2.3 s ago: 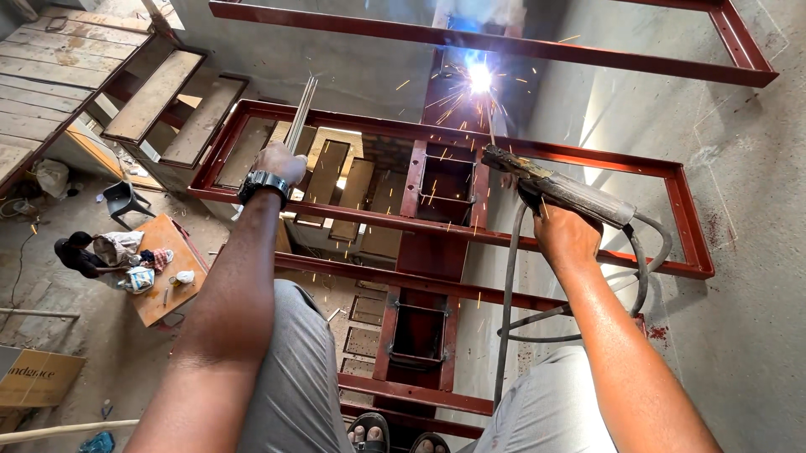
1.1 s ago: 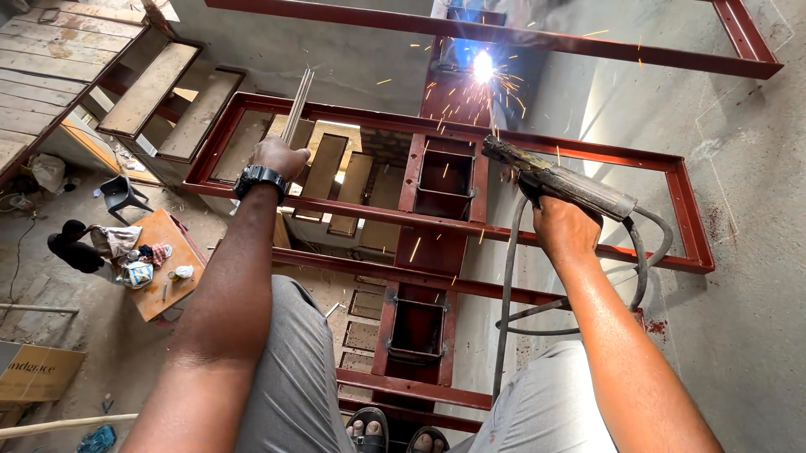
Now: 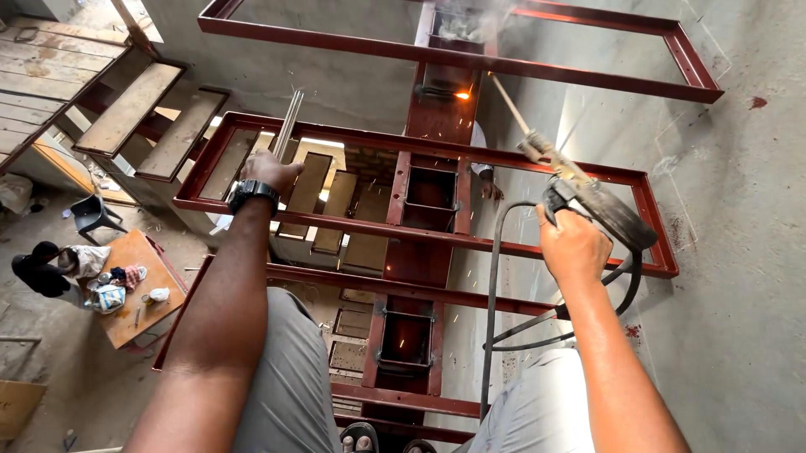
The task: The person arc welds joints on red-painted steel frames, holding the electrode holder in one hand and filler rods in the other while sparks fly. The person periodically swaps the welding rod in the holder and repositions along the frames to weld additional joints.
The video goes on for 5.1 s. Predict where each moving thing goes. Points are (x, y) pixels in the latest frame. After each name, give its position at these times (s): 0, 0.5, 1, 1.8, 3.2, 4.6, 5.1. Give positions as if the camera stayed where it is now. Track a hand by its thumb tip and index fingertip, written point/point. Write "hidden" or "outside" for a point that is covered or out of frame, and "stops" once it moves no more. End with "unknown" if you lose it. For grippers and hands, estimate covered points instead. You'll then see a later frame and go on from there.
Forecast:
black welding electrode holder with rod and cable: (589, 193) (585, 184) (531, 105) (394, 147) (388, 167) (391, 130) (398, 123)
left hand: (303, 168)/(270, 163) (322, 150)/(274, 121) (470, 178)/(476, 149) (399, 125)/(433, 115) (385, 151)/(384, 162) (394, 124)/(381, 126) (401, 115)/(381, 114)
right hand: (537, 210)/(557, 230) (538, 203)/(555, 222) (585, 91)/(538, 138) (456, 114)/(458, 135) (572, 178)/(568, 189) (602, 204)/(603, 207) (602, 207)/(604, 210)

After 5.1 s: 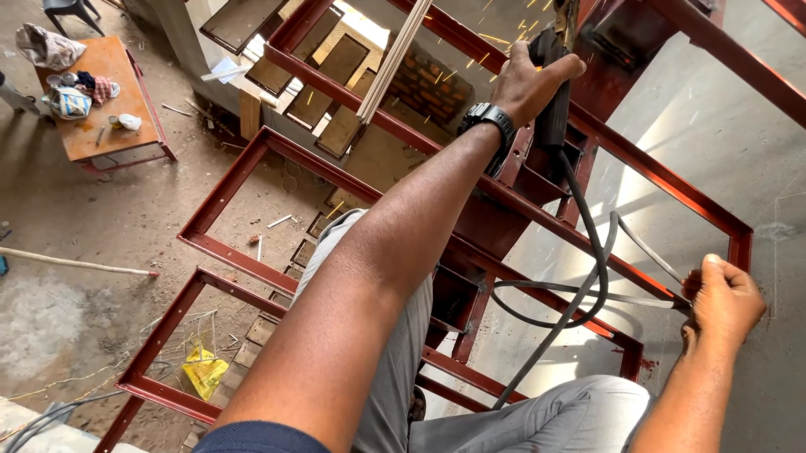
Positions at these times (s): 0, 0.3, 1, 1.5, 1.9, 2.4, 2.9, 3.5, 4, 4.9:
black welding electrode holder with rod and cable: (555, 73) (551, 71) (544, 73) (546, 75) (547, 75) (546, 75) (547, 76) (548, 76) (553, 70) (533, 78)
left hand: (575, 66)/(534, 51) (571, 64)/(537, 53) (563, 65)/(527, 51) (564, 70)/(530, 58) (565, 72)/(528, 61) (564, 74)/(530, 64) (567, 74)/(524, 61) (564, 73)/(530, 65) (558, 52)/(549, 70) (537, 46)/(549, 81)
right hand: (710, 262)/(707, 265) (710, 262)/(707, 263) (714, 262)/(710, 264) (711, 264)/(708, 265) (709, 264)/(708, 266) (708, 266)/(707, 267) (708, 267)/(708, 268) (707, 267)/(706, 267) (705, 266)/(703, 266) (698, 251)/(698, 254)

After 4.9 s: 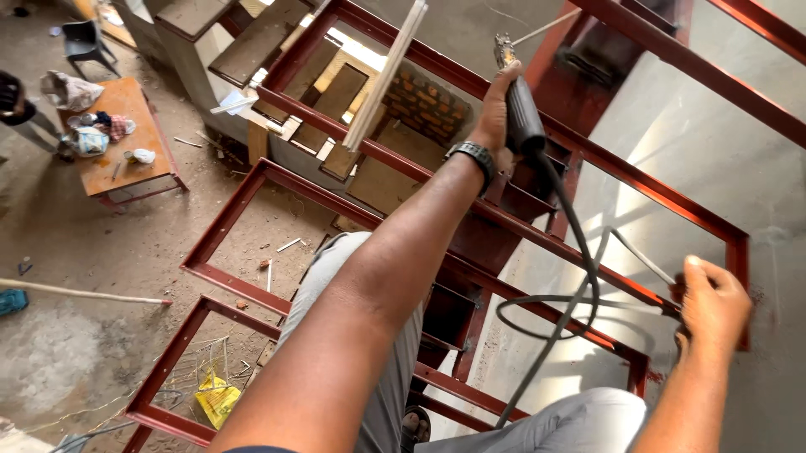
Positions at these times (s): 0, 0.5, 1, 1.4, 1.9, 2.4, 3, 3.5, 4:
black welding electrode holder with rod and cable: (519, 101) (526, 77) (532, 56) (515, 96) (521, 97) (518, 100) stops
left hand: (520, 72)/(535, 103) (559, 76)/(542, 86) (507, 62)/(535, 78) (486, 84)/(509, 101) (490, 80)/(516, 93) (487, 82)/(511, 98) (488, 79)/(503, 107) stops

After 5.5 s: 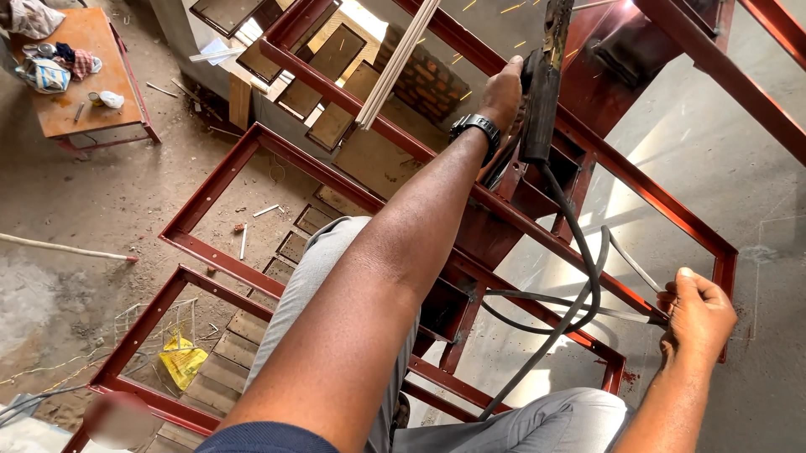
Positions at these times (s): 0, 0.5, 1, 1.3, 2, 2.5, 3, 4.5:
black welding electrode holder with rod and cable: (545, 79) (546, 82) (547, 83) (550, 83) (550, 90) (552, 88) (556, 88) (556, 97)
left hand: (515, 56)/(530, 86) (518, 60)/(526, 92) (517, 61)/(526, 93) (519, 60)/(539, 85) (522, 62)/(530, 93) (524, 61)/(530, 93) (526, 58)/(533, 91) (532, 60)/(541, 93)

